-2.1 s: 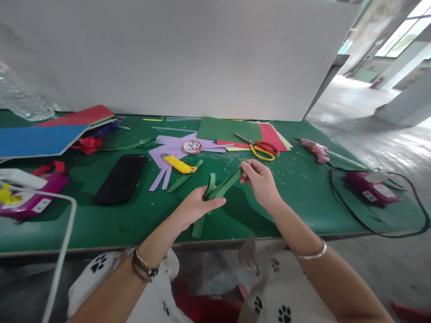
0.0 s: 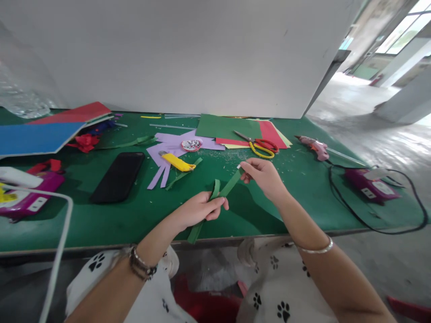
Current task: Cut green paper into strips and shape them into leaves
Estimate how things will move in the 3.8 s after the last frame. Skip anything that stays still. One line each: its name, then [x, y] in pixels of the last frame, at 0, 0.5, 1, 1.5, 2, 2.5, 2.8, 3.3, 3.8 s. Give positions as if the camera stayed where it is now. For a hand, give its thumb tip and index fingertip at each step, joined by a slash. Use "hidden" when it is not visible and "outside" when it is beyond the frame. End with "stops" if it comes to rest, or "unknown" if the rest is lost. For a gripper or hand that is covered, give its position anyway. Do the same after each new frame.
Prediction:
green paper strip: [228, 188] [228, 183] [228, 179] [226, 181] [221, 192] [206, 185] [196, 173] [187, 167] [184, 163]
green paper strip: [203, 215] [199, 214] [195, 200] [197, 194] [179, 192] [160, 189] stops
left hand: [227, 197]/[224, 212] [222, 194]/[214, 209] [214, 187]/[201, 202] [212, 189]/[199, 200] [202, 183]/[199, 164] [219, 189]/[218, 189] [205, 176]/[209, 186] [190, 167]/[205, 183] [185, 164]/[201, 173]
right hand: [238, 163]/[244, 173] [243, 160]/[246, 170] [247, 156]/[250, 167] [246, 157]/[248, 168] [235, 169]/[239, 180] [204, 181]/[204, 188] [183, 156]/[183, 164] [171, 153]/[162, 154] [174, 149]/[171, 151]

